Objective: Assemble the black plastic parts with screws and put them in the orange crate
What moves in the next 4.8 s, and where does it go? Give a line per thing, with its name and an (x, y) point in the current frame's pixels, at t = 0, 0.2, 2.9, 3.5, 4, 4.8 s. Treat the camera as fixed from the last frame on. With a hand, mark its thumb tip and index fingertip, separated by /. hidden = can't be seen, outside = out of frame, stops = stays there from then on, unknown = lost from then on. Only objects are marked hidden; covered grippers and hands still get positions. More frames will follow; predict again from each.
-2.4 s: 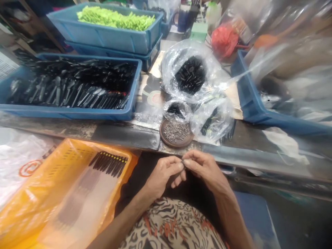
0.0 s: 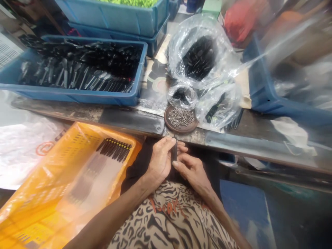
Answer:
long black plastic body: (174, 152) (173, 153) hidden (186, 145) (188, 148) (189, 160)
black plastic cap with stem: hidden hidden (205, 77) (195, 134) (195, 143) (195, 159)
right hand: (173, 161)/(179, 169) (177, 160)/(180, 170) (210, 71)/(205, 73) (201, 129)/(198, 128) (202, 137)/(198, 137) (199, 158)/(197, 156)

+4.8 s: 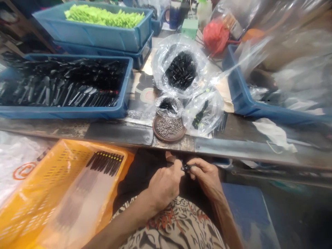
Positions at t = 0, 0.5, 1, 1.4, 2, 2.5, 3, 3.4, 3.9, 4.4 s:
long black plastic body: (181, 169) (179, 171) (175, 169) (176, 170) (175, 164) (167, 158) (164, 158) (160, 155) (159, 149) (159, 148)
black plastic cap with stem: (186, 168) (183, 169) (181, 168) (182, 169) (179, 162) (170, 153) (166, 154) (162, 151) (161, 145) (162, 143)
small silver screw: hidden hidden hidden hidden hidden hidden hidden (174, 129) (174, 129) (167, 138)
left hand: (181, 172)/(181, 174) (178, 175)/(179, 176) (186, 171)/(180, 168) (186, 172)/(179, 170) (180, 166)/(177, 166) (171, 158)/(168, 159) (167, 158)/(165, 159) (164, 154)/(162, 155) (163, 148)/(161, 149) (164, 145)/(161, 145)
right hand: (190, 167)/(188, 165) (185, 167)/(183, 168) (184, 161)/(183, 164) (184, 162)/(183, 166) (185, 156)/(181, 157) (182, 136)/(177, 136) (177, 134)/(174, 137) (177, 131)/(176, 134) (177, 128)/(174, 132) (170, 137)/(169, 138)

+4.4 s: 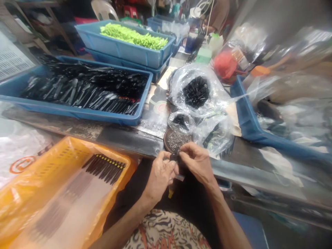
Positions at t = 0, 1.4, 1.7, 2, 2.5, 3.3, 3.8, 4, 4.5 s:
long black plastic body: (171, 162) (175, 165) (177, 167) (182, 173) (187, 181) (193, 185) (192, 185) (192, 189) (191, 186)
black plastic cap with stem: (174, 158) (177, 160) (180, 164) (185, 169) (190, 178) (196, 182) (195, 181) (195, 183) (194, 180)
small silver screw: (179, 153) (179, 161) hidden hidden hidden hidden hidden hidden hidden
left hand: (177, 160)/(173, 160) (176, 165)/(180, 160) (179, 169)/(183, 168) (185, 175)/(187, 176) (190, 184)/(190, 186) (201, 189)/(196, 188) (199, 184)/(194, 187) (197, 186)/(193, 188) (197, 183)/(193, 185)
right hand: (182, 152)/(181, 153) (183, 163)/(183, 166) (184, 166)/(188, 168) (187, 172)/(189, 166) (190, 180)/(190, 181) (199, 180)/(196, 184) (198, 178)/(195, 181) stops

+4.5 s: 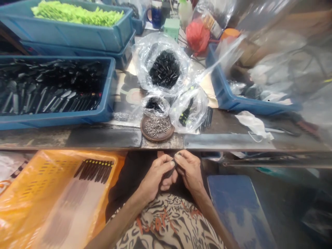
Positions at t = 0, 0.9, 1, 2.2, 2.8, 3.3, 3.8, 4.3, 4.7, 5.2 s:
right hand: (176, 155)/(177, 161) (177, 149)/(178, 158) (177, 150)/(177, 158) (174, 161)/(183, 163) (176, 159)/(180, 164) (176, 160)/(177, 163) (177, 163)/(183, 165) (176, 160)/(180, 165) (176, 160)/(177, 162) (177, 165)/(177, 167)

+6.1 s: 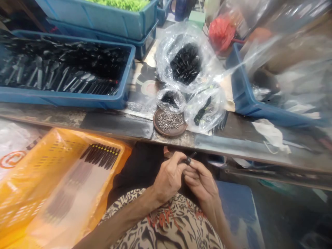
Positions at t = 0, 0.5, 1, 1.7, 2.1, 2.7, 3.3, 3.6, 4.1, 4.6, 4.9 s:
long black plastic body: (184, 162) (181, 159) (181, 160) (181, 165) (181, 165) (180, 165) (181, 156) (179, 153) (179, 150) (177, 146) (176, 148)
black plastic cap with stem: (188, 160) (185, 157) (185, 158) (184, 162) (184, 163) (183, 162) (185, 154) (182, 151) (182, 148) (180, 143) (178, 144)
small dark fastener: hidden hidden hidden hidden hidden hidden hidden hidden hidden (194, 131) (182, 144)
left hand: (184, 163)/(188, 162) (183, 161)/(186, 163) (185, 162)/(182, 158) (182, 162)/(179, 164) (182, 163)/(182, 166) (181, 162)/(180, 165) (182, 159)/(182, 156) (183, 155)/(179, 154) (181, 152)/(178, 151) (180, 149)/(177, 147) (177, 150)/(175, 147)
right hand: (189, 162)/(191, 163) (186, 159)/(187, 162) (187, 159)/(189, 165) (188, 160)/(186, 162) (187, 156)/(184, 161) (186, 154)/(184, 160) (193, 143)/(188, 152) (210, 125)/(204, 122) (201, 120)/(196, 122) (200, 133)/(198, 132) (187, 149)/(182, 145)

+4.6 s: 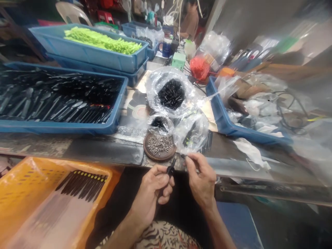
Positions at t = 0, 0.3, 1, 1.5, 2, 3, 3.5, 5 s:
long black plastic body: (168, 173) (167, 175) (168, 178) (166, 177) (163, 175) (151, 154) (148, 150) (135, 142)
black plastic cap with stem: (171, 169) (169, 171) (170, 174) (168, 173) (165, 171) (152, 150) (149, 146) (136, 138)
small dark fastener: (183, 156) (173, 171) (173, 174) (171, 174) (167, 172) hidden hidden hidden
left hand: (170, 176)/(168, 174) (168, 177)/(166, 174) (169, 180)/(167, 177) (166, 180)/(165, 176) (163, 177)/(162, 175) (149, 155)/(150, 154) (146, 150)/(147, 149) (132, 142)/(133, 141)
right hand: (189, 158)/(186, 157) (177, 175)/(173, 172) (173, 180)/(175, 172) (170, 179)/(173, 172) (168, 176)/(169, 170) (156, 153)/(156, 150) (152, 145)/(154, 150) (142, 139)/(144, 134)

